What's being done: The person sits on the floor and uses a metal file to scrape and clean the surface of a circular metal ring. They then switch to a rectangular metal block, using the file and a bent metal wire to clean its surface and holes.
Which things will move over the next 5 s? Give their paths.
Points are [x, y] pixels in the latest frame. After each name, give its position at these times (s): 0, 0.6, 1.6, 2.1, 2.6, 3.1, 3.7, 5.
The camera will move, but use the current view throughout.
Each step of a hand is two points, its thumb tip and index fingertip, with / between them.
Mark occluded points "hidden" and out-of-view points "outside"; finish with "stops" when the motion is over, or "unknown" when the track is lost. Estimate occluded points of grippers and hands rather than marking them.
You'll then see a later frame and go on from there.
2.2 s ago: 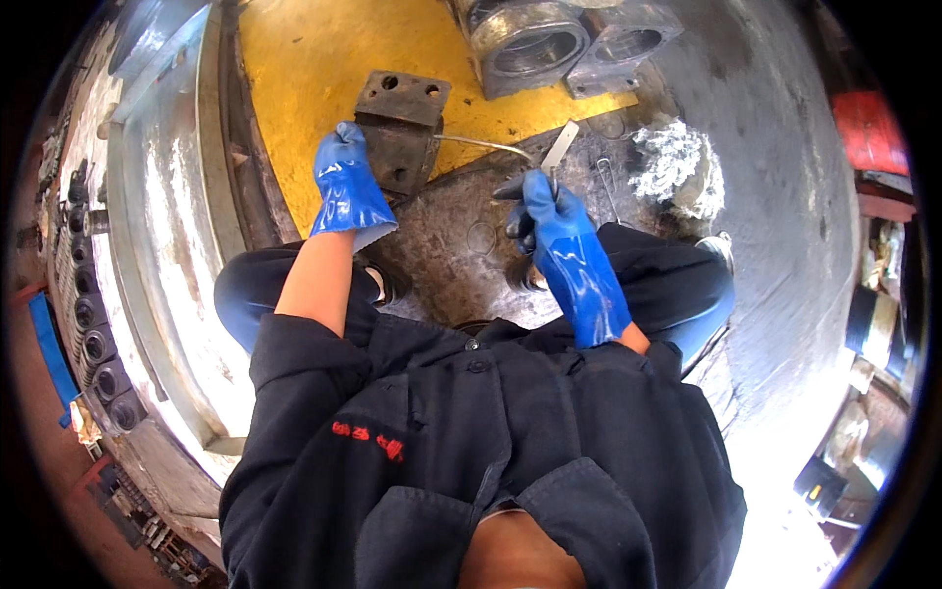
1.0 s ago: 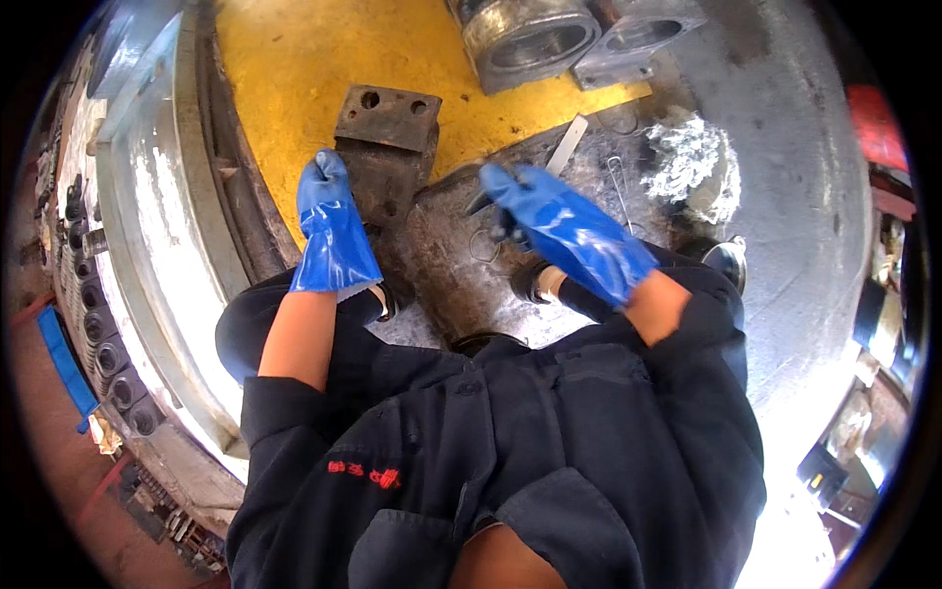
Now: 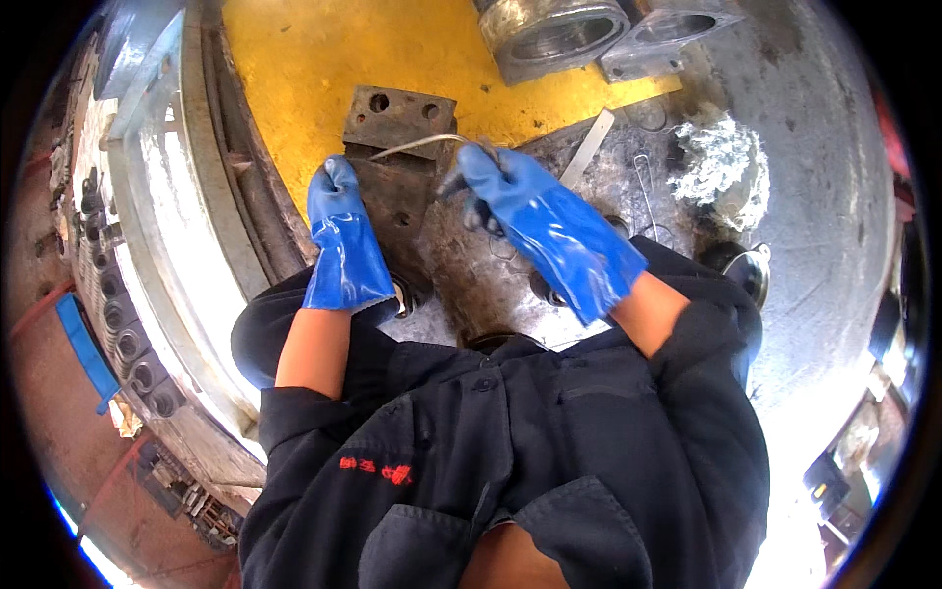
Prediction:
bent metal wire: [439, 137] [419, 137] [446, 165] [478, 128] [535, 151] [460, 140] [473, 133] [521, 116]
right hand: [469, 145]/[452, 188] [446, 150]/[435, 184] [464, 195]/[471, 209] [498, 158]/[506, 154] [567, 172]/[530, 185] [480, 151]/[447, 164] [504, 149]/[470, 160] [564, 168]/[533, 166]

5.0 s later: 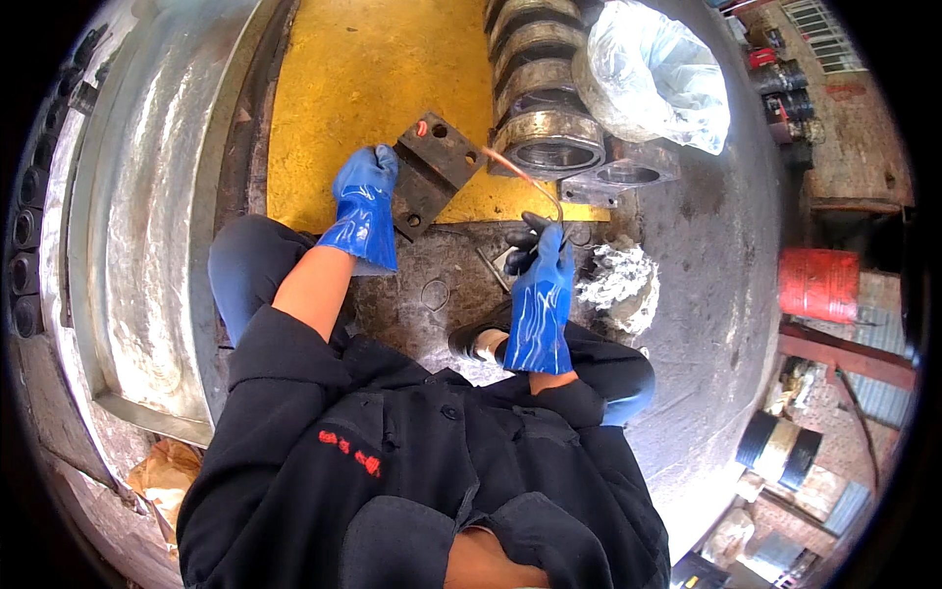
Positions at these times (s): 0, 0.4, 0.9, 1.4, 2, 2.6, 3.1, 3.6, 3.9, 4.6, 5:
bent metal wire: [540, 187] [490, 148] [462, 123] [432, 111] [438, 121] [437, 101] [450, 116] [435, 125] [434, 119] [473, 142] [465, 142]
left hand: [384, 148]/[373, 162] [388, 147]/[378, 162] [388, 148]/[382, 152] [364, 151]/[357, 151] [377, 150]/[370, 149] [366, 153]/[361, 155] [382, 146]/[378, 148] [370, 150]/[367, 153] [362, 152]/[354, 150] [320, 179]/[332, 179] [313, 166]/[327, 168]
right hand: [555, 228]/[528, 223] [503, 176]/[488, 184] [465, 143]/[476, 155] [435, 123]/[450, 138] [445, 135]/[461, 143] [448, 114]/[459, 130] [454, 123]/[468, 136] [435, 133]/[450, 144] [432, 131]/[443, 139] [469, 156]/[472, 168] [461, 154]/[465, 166]

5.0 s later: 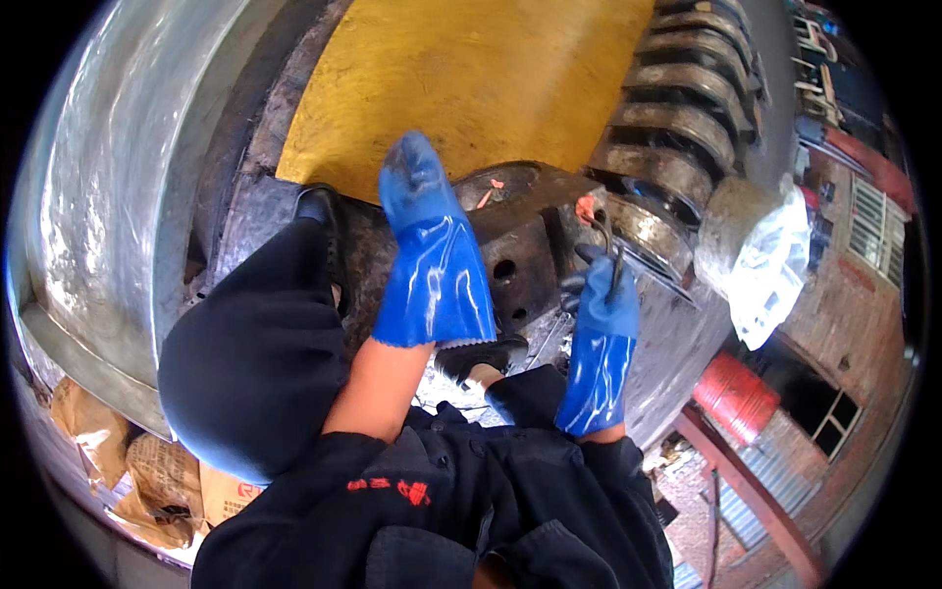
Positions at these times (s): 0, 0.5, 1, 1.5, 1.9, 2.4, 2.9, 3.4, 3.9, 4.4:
bent metal wire: [606, 236] [604, 206] [611, 217] [632, 216] [635, 218] [603, 207] [625, 221] [630, 197] [687, 340] [604, 335]
left hand: [405, 139]/[411, 136] [546, 198]/[505, 175] [532, 188]/[492, 175] [519, 184]/[476, 173] [521, 175]/[480, 164] [541, 186]/[501, 170] unknown
right hand: [601, 257]/[585, 252] [602, 228]/[596, 227] [610, 238]/[603, 236] [630, 253]/[613, 247] [628, 249]/[612, 237] [599, 224]/[592, 209] [618, 237]/[603, 220] [605, 231]/[596, 221] [680, 369]/[658, 345] [597, 359]/[586, 344]

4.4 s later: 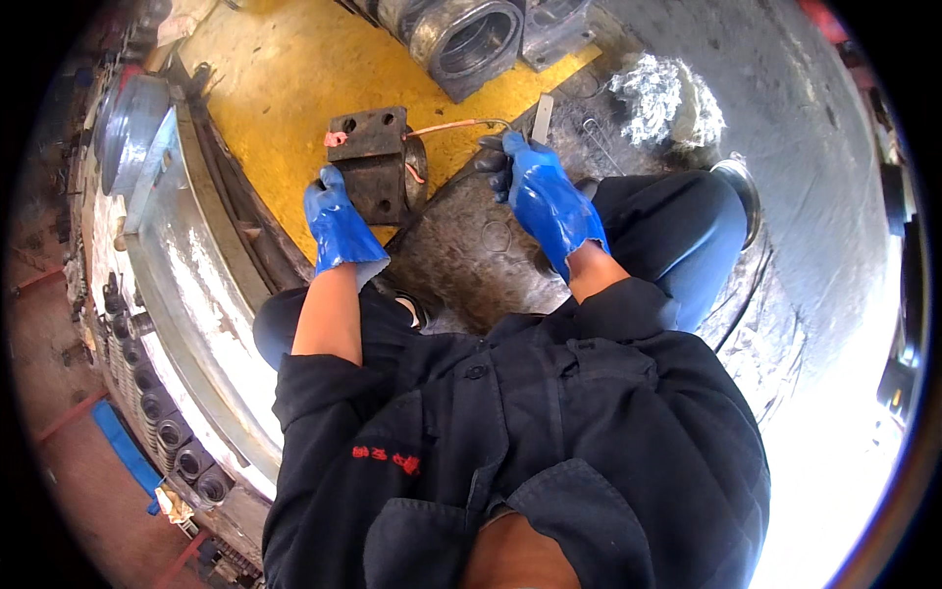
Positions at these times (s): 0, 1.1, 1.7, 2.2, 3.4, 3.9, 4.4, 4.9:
bent metal wire: [474, 122] [428, 135] [451, 137] [469, 133] [324, 135] [312, 123] [327, 117] [339, 127]
right hand: [510, 134]/[485, 143] [441, 139]/[418, 150] [478, 145]/[453, 154] [504, 141]/[476, 152] [324, 140]/[350, 132] [320, 133]/[350, 124] [333, 133]/[364, 124] [333, 132]/[363, 123]

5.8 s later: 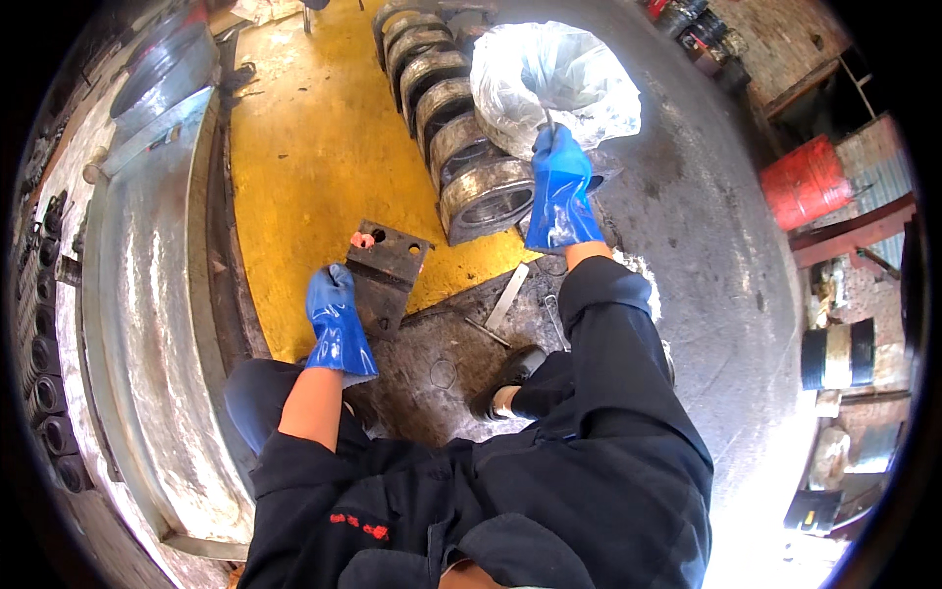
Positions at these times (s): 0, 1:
bent metal wire: [548, 116] [599, 115]
right hand: [544, 131]/[552, 135] [599, 137]/[585, 133]

